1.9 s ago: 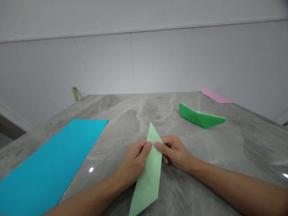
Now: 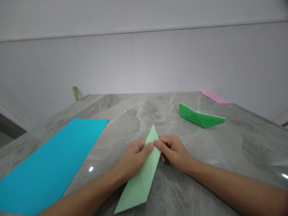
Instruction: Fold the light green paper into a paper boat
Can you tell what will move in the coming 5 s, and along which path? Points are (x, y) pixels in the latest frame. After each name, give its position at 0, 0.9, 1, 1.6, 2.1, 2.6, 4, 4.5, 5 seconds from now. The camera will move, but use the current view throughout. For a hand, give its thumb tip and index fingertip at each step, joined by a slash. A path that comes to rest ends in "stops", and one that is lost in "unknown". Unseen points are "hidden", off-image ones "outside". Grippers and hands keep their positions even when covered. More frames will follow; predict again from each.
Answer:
light green folded paper boat: (144, 171) (159, 164) (158, 163) (153, 152) (150, 144) (145, 138) (139, 131) (145, 137) (147, 141)
left hand: (155, 143)/(155, 159) (160, 153)/(150, 179) (160, 154)/(147, 177) (153, 143)/(147, 163) (153, 142)/(147, 160) (152, 139)/(147, 160) (156, 145)/(155, 166) (149, 135)/(148, 149) (149, 137)/(147, 146)
right hand: (154, 142)/(162, 158) (157, 137)/(163, 151) (156, 137)/(162, 151) (154, 147)/(158, 160) (153, 149)/(156, 163) (153, 149)/(156, 164) (153, 153)/(158, 166) (152, 156)/(160, 169) (150, 158)/(162, 173)

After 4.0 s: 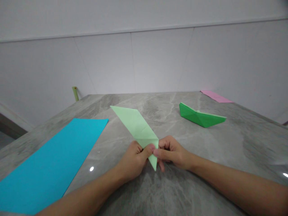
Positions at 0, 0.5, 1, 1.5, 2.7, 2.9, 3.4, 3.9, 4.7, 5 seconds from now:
light green folded paper boat: (140, 130) (145, 137) (147, 140) (148, 152) (143, 172) (140, 179) (134, 186) (147, 170) (153, 145) (149, 143)
left hand: (156, 144)/(155, 165) (149, 134)/(149, 148) (149, 136)/(147, 146) (151, 137)/(149, 148) (157, 146)/(156, 160) (157, 143)/(156, 157) (162, 155)/(161, 175) (160, 166)/(161, 169) (159, 154)/(162, 145) (157, 147)/(157, 136)
right hand: (154, 152)/(158, 165) (153, 156)/(160, 168) (151, 157)/(162, 172) (150, 160)/(164, 175) (156, 149)/(171, 166) (154, 152)/(168, 167) (158, 150)/(173, 166) (162, 134)/(171, 146) (163, 129)/(159, 125) (160, 134)/(157, 122)

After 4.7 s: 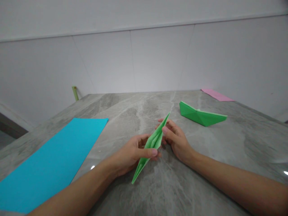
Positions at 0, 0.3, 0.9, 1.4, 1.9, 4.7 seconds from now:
light green folded paper boat: (153, 145) (149, 142) (151, 150) (147, 148) (141, 145) (138, 148)
darker green paper boat: (202, 116) (202, 116) (202, 116) (202, 116) (203, 113) (167, 154)
left hand: (159, 153)/(162, 144) (157, 146)/(156, 135) (155, 140)/(158, 140) (152, 139)/(153, 139) (150, 139)/(150, 140) (144, 140)/(146, 140)
right hand: (163, 128)/(159, 124) (160, 133)/(157, 121) (157, 139)/(150, 128) (171, 121)/(168, 110) (192, 113)/(191, 105) unknown

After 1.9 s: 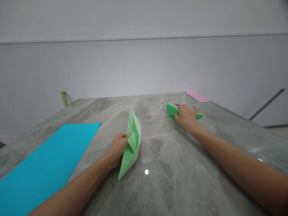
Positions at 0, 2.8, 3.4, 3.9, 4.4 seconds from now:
darker green paper boat: (184, 113) (154, 150) stops
left hand: (139, 138)/(140, 140) (134, 139)/(136, 139) stops

